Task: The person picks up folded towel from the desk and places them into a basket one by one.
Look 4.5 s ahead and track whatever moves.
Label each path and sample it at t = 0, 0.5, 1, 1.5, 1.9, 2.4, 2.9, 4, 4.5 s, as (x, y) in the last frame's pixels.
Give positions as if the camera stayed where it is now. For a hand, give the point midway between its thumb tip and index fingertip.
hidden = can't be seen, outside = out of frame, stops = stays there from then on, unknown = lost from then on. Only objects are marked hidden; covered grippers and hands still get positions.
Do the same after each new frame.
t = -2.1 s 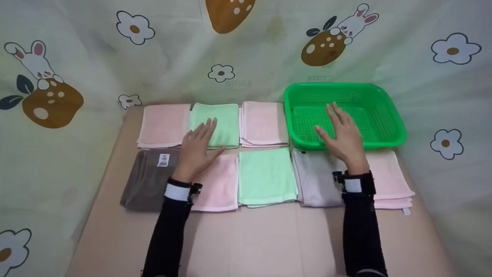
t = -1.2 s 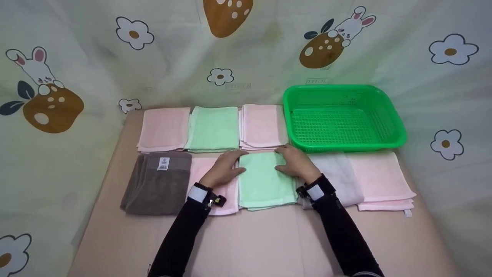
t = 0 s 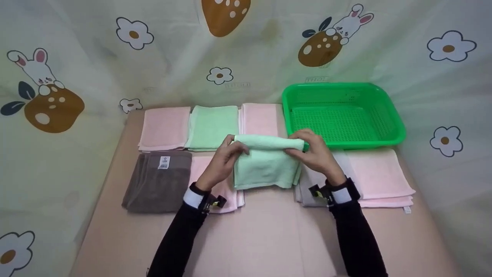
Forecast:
light green folded towel: (267, 161) (276, 147) (291, 127) (316, 106) (322, 110) (316, 120) (312, 122) stops
left hand: (244, 151) (259, 139) (272, 116) (295, 98) (300, 104) (298, 119) (295, 129) (271, 130) (207, 152)
right hand: (282, 147) (295, 128) (307, 120) (333, 99) (336, 104) (326, 120) (323, 129) (322, 130) (322, 139)

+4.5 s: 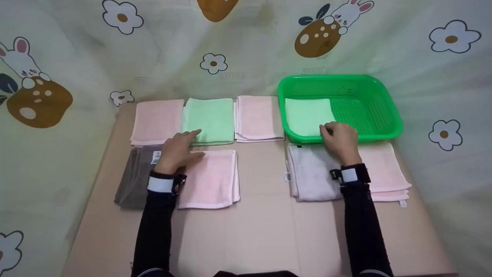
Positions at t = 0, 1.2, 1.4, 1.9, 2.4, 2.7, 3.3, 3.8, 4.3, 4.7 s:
pink folded towel: (210, 179) (233, 174) (250, 172) (252, 170) (251, 170) (249, 170) (252, 170) (242, 141) (240, 137) (240, 130)
left hand: (200, 145) (228, 164) (241, 164) (237, 158) (237, 158) (235, 166) (234, 169) (229, 139) (228, 134) (225, 131)
right hand: (318, 133) (318, 133) (318, 133) (312, 128) (263, 153) (269, 159) (271, 167) (265, 140) (273, 127) (280, 126)

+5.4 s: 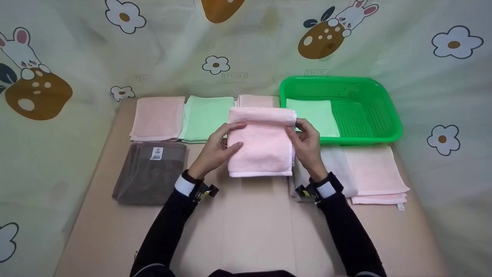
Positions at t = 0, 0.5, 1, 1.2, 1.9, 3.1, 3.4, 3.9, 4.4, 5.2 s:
pink folded towel: (261, 142) (274, 128) (305, 108) (312, 103) (316, 110) (310, 114) stops
brown folded towel with label: (151, 173) (151, 173) (151, 173) (151, 173) (151, 173) (151, 173) (151, 173) (151, 173) (167, 174) (189, 175)
left hand: (241, 136) (254, 126) (284, 104) (289, 100) (297, 109) (292, 127) (297, 120) (265, 113) unknown
right hand: (284, 126) (296, 116) (328, 100) (334, 94) (326, 110) (321, 122) (321, 118) (312, 124) (311, 134) (310, 134)

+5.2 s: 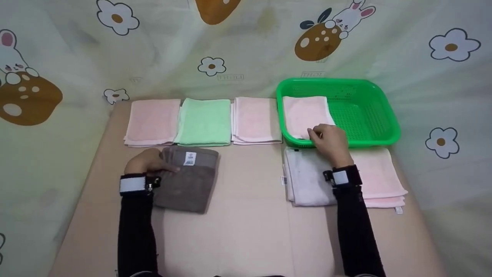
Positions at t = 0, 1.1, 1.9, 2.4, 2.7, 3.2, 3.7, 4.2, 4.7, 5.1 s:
brown folded towel with label: (184, 179) (244, 183) (245, 183) (246, 183) (247, 180) (254, 154) (261, 144) (302, 115) (317, 108) (317, 110)
left hand: (168, 171) (228, 177) (228, 179) (227, 179) (227, 177) (229, 161) (239, 148) (273, 122) (293, 99) (301, 106)
right hand: (308, 137) (302, 132) (264, 179) (264, 178) (264, 173) (278, 149) (284, 134) (330, 112) (341, 107) (333, 111)

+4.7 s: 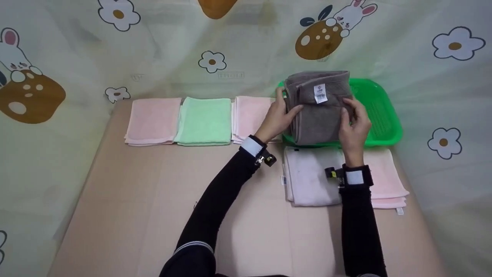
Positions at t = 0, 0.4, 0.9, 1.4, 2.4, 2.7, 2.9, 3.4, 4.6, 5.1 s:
brown folded towel with label: (317, 107) (317, 109) (310, 114) stops
pink folded towel: (153, 122) (153, 122) (153, 122) (153, 122) (153, 122) (153, 122) (153, 122) (153, 122) (152, 130) (146, 166)
left hand: (293, 97) (301, 105) (298, 115) (299, 122) (299, 123) (300, 120) (300, 116) (231, 115) (134, 139) (129, 177)
right hand: (341, 106) (334, 110) (322, 117) (320, 121) (318, 123) (320, 122) (318, 122) (295, 131) (290, 140) (290, 140)

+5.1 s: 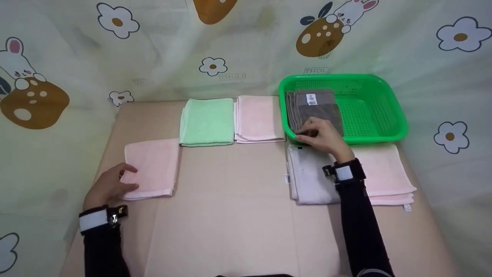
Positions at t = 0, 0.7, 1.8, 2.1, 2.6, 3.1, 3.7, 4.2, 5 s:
pink folded towel: (151, 168) (152, 178) (205, 184) (241, 181) (256, 179) (256, 179) (256, 180) (257, 179) (259, 141)
left hand: (135, 180) (135, 178) (188, 182) (222, 179) (237, 177) (237, 176) (234, 168) (236, 166) (237, 146)
right hand: (293, 139) (293, 138) (292, 137) (292, 137) (292, 137) (278, 142) (271, 162) (267, 160) (280, 123)

